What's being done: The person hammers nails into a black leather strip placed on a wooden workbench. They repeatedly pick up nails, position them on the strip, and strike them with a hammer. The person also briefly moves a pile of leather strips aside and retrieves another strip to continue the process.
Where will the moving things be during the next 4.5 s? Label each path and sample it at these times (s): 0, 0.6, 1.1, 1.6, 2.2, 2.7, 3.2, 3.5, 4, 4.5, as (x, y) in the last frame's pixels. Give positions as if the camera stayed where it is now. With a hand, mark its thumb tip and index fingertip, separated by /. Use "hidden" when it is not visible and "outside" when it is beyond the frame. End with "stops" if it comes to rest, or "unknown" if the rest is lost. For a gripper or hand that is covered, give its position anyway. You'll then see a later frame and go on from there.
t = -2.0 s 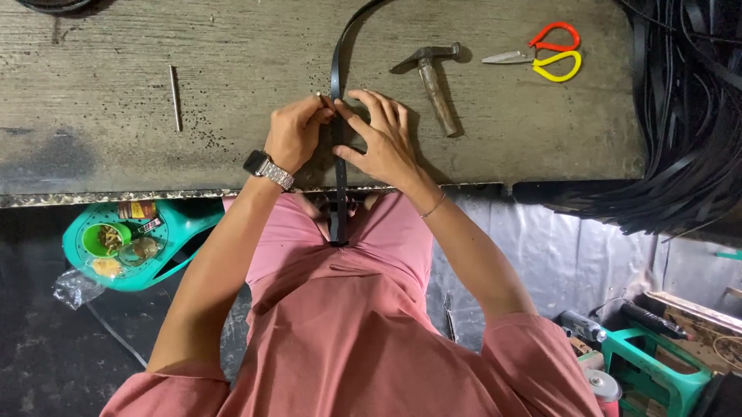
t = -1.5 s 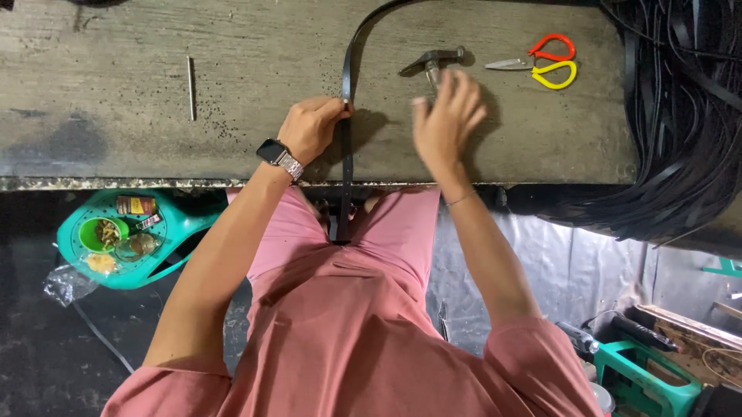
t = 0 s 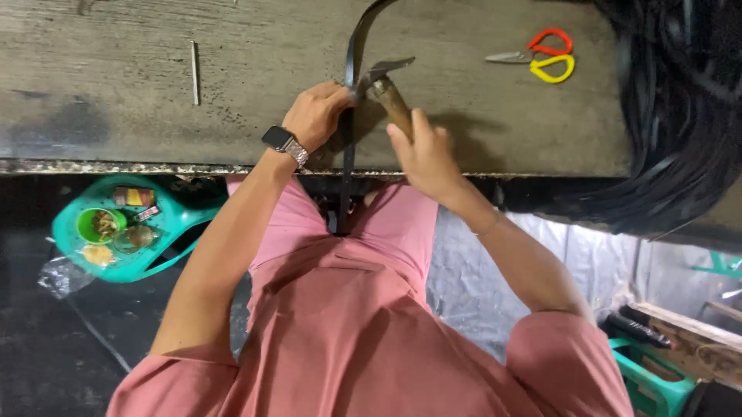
hammer with wooden handle: (391, 98) (437, 71) (437, 71) (437, 71) (437, 71) (437, 71) (437, 71) (432, 68) (429, 77) (542, 119)
dark metal hole punch: (350, 97) (351, 112) (335, 100) (323, 70) (330, 76) (329, 75) (341, 87) (347, 88) stops
left hand: (349, 98)/(343, 107) (355, 113)/(353, 115) (335, 105)/(334, 112) (337, 72)/(340, 80) (337, 80)/(341, 85) (337, 80)/(341, 86) (344, 90)/(330, 105) (348, 92)/(338, 102) (350, 92)/(348, 91) (352, 93)/(341, 101)
right hand: (389, 128)/(407, 131) (395, 104)/(400, 80) (348, 122)/(348, 93) (345, 130)/(348, 87) (342, 132)/(349, 86) (342, 131)/(348, 85) (411, 87)/(432, 62) (425, 83)/(437, 93) (417, 106)/(421, 101) (491, 129)/(482, 107)

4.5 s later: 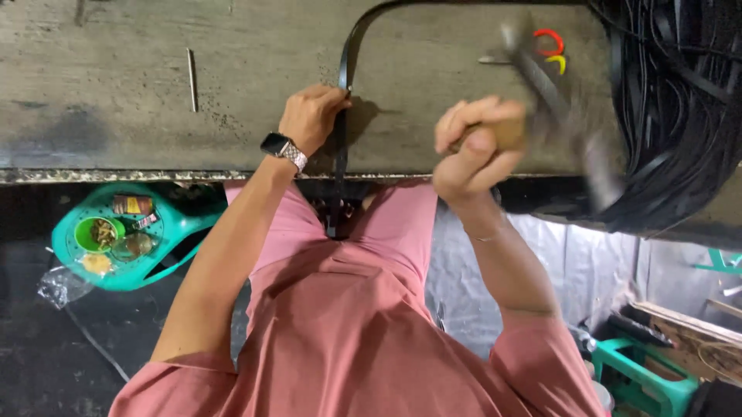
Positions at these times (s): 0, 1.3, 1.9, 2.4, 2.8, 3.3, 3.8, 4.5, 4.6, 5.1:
hammer with wooden handle: (533, 118) (434, 78) (434, 78) (434, 78) (433, 73) (410, 102) (391, 109) (442, 86) stops
dark metal hole punch: (348, 93) (314, 67) (328, 85) (337, 91) (347, 100) (350, 99) (350, 102) (347, 111) (343, 110) (325, 83)
left hand: (349, 98)/(339, 106) (331, 77)/(326, 73) (339, 94)/(338, 97) (340, 102)/(340, 103) (342, 102)/(343, 109) (350, 106)/(345, 109) (350, 106)/(344, 108) (348, 114)/(346, 112) (343, 118)/(347, 117) (337, 87)/(340, 89)
right hand: (485, 129)/(476, 108) (342, 136)/(345, 103) (340, 137)/(346, 94) (338, 136)/(346, 93) (426, 91)/(442, 86) (394, 122)/(409, 118) (388, 129)/(403, 138) (347, 119)/(346, 99) (345, 119)/(346, 99) (341, 128)/(351, 87)

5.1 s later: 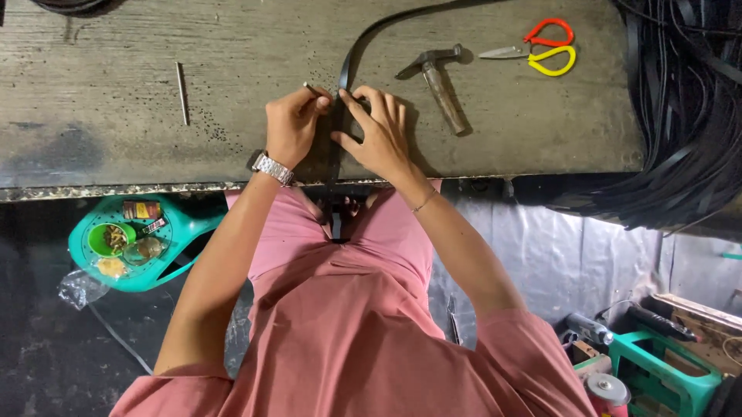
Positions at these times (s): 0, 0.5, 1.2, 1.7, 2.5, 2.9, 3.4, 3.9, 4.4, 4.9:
hammer with wooden handle: (439, 86) (439, 86) (439, 86) (434, 77) (380, 107) (402, 97) (512, 92) (422, 94) (430, 129) (436, 83)
dark metal hole punch: (313, 91) (321, 90) (336, 93) (341, 100) (341, 96) (343, 102) stops
black leather strip: (344, 73) (346, 71) (347, 71) (346, 73) (352, 56) (347, 74) stops
left hand: (325, 95)/(329, 96) (331, 98)/(332, 101) (335, 103)/(335, 107) (340, 108)/(334, 115) (338, 106)/(331, 114) (338, 107)/(335, 114) (341, 105)/(338, 114) (346, 114)/(349, 108) (345, 109)/(339, 108) (344, 108)/(341, 106)
right hand: (334, 135)/(341, 93) (333, 136)/(340, 93) (333, 136)/(342, 95) (432, 97)/(444, 98) (379, 129)/(387, 137) (396, 126)/(409, 143) (468, 132)/(447, 146) (413, 119)/(416, 143) (414, 145)/(419, 160) (425, 104)/(446, 96)

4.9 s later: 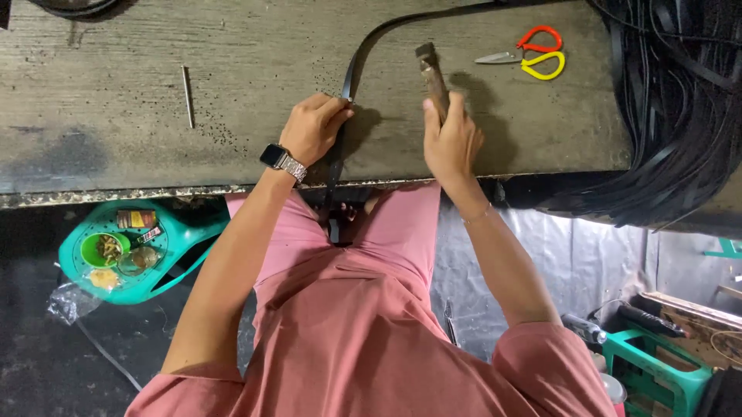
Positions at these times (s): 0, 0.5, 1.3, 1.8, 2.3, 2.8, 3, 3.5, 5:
dark metal hole punch: (349, 103) (335, 95) (224, 73) stops
black leather strip: (350, 76) (351, 79) (347, 88) (301, 76) (339, 83) (396, 94) (400, 95) (347, 78) outside
left hand: (348, 110)/(345, 108) (343, 103)/(339, 109) (306, 111)/(297, 123) (276, 110)/(282, 102) (302, 132)/(307, 122) (358, 164)/(362, 153) (369, 164)/(371, 151) (325, 131)/(320, 119) outside
right hand: (428, 104)/(447, 97) (347, 126)/(359, 117) (365, 114)/(350, 99) (344, 132)/(346, 88) (325, 133)/(355, 99) (250, 114)/(274, 67) (257, 148)/(294, 103) (330, 166)/(325, 162) outside/(540, 25)

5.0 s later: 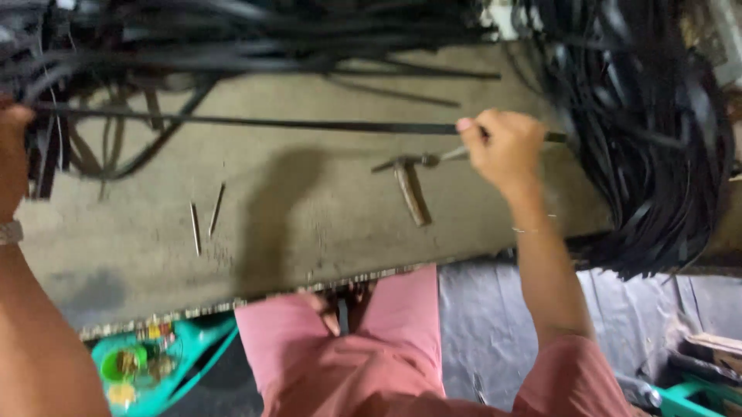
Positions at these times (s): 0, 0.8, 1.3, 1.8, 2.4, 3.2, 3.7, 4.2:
left hand: (36, 96)/(27, 110) (325, 220)/(329, 216) (327, 223)/(319, 225) (328, 221)/(315, 224) (326, 223)/(323, 219) (314, 230)/(317, 203) (356, 236)/(355, 196) (334, 197)/(315, 163)
right hand: (465, 117)/(479, 131) (348, 214)/(346, 205) (259, 285)/(274, 249) (260, 282)/(268, 256) (412, 196)/(417, 184) (423, 197)/(431, 184) (428, 197)/(435, 183) (429, 191)/(435, 179)

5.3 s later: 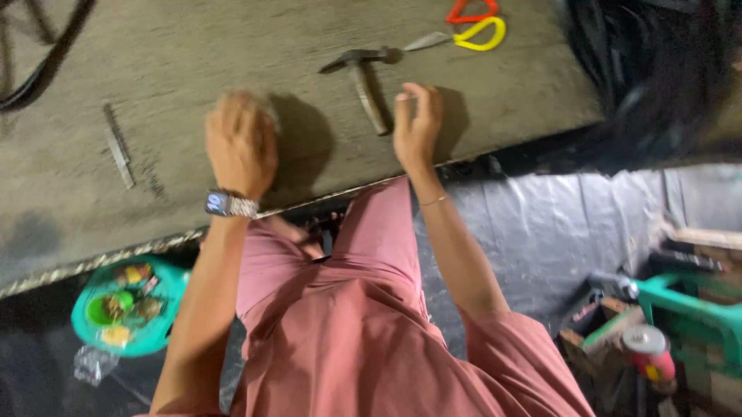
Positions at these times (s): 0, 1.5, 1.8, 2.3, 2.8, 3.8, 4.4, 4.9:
black leather strip: hidden (684, 116) (646, 77) (491, 69) (295, 35) (243, 73) stops
left hand: (266, 118)/(259, 107) (458, 159)/(444, 168) (490, 151)/(487, 162) (356, 171)/(364, 185) (302, 207)/(316, 214) (282, 201)/(299, 208) (291, 203)/(301, 214) (121, 126)/(112, 130)
right hand: (403, 95)/(404, 86) (660, 151)/(656, 151) (577, 134)/(581, 135) (441, 98)/(430, 101) (293, 64)/(297, 82) (258, 134)/(244, 99) (264, 138)/(252, 104) (266, 133)/(252, 102)

